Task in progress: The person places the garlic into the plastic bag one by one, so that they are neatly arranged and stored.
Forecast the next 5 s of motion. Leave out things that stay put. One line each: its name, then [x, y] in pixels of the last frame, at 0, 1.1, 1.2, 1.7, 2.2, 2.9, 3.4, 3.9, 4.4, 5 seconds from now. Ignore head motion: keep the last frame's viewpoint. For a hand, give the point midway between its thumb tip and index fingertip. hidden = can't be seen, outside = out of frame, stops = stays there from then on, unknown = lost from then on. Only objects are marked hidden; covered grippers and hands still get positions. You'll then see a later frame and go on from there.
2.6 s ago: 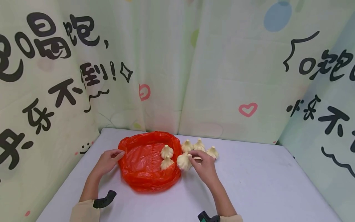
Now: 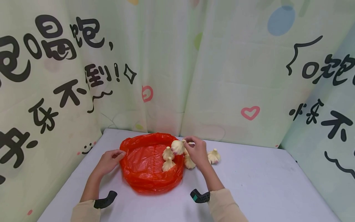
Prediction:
white garlic bulb: [178, 147] [175, 143] [175, 143] [173, 141] [172, 139] [169, 139] [168, 141] [166, 141] [163, 144] [161, 146]
right hand: [188, 140] [185, 137] [184, 136] [182, 133] [180, 132] [177, 133] [175, 134] [173, 134] [171, 136] [175, 136]

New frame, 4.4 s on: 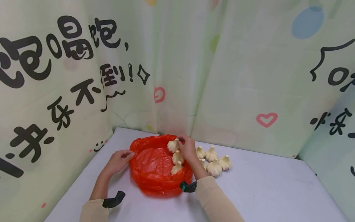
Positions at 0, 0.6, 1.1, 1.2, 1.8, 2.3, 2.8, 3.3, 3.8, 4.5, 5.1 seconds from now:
right hand: [181, 139] [185, 139] [194, 138] [196, 139] [207, 145] [217, 147] [226, 154] [223, 158] [221, 160] [222, 158] [223, 154]

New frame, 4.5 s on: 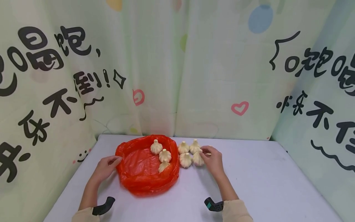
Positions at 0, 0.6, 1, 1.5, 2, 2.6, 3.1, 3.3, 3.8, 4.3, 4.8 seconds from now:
white garlic bulb: [199, 158] [198, 154] [196, 152] [193, 151] [189, 152] [184, 152] [177, 155] [175, 155] [170, 157] [164, 158] [158, 162]
right hand: [204, 150] [204, 146] [202, 144] [199, 143] [196, 143] [190, 144] [183, 146] [181, 146] [176, 147] [171, 149] [164, 152]

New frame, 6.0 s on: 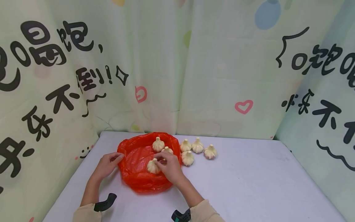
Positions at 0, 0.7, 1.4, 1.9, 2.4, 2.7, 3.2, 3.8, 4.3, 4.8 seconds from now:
right hand: [159, 158] [158, 162] [159, 160] [164, 158] [171, 153] [177, 150] [185, 147] [188, 145] [193, 147] [193, 150]

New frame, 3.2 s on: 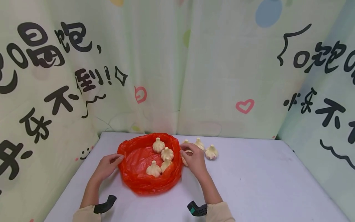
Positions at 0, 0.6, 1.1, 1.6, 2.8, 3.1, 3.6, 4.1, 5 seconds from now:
white garlic bulb: [185, 161] [185, 161] [185, 161] [187, 159] [187, 157] [186, 156] [184, 155] [180, 153] [166, 152]
right hand: [185, 147] [188, 146] [193, 148] [193, 151] [194, 149] [193, 148] [190, 147] [186, 145] [173, 143]

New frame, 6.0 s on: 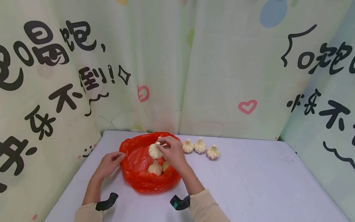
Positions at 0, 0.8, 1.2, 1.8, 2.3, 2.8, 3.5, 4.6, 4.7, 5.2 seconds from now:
white garlic bulb: [155, 150] [147, 155] [145, 159] [141, 164] [140, 167] stops
right hand: [162, 142] [153, 147] [150, 150] [146, 155] [145, 158] [149, 156] [170, 147] [197, 141] [200, 140] [211, 141]

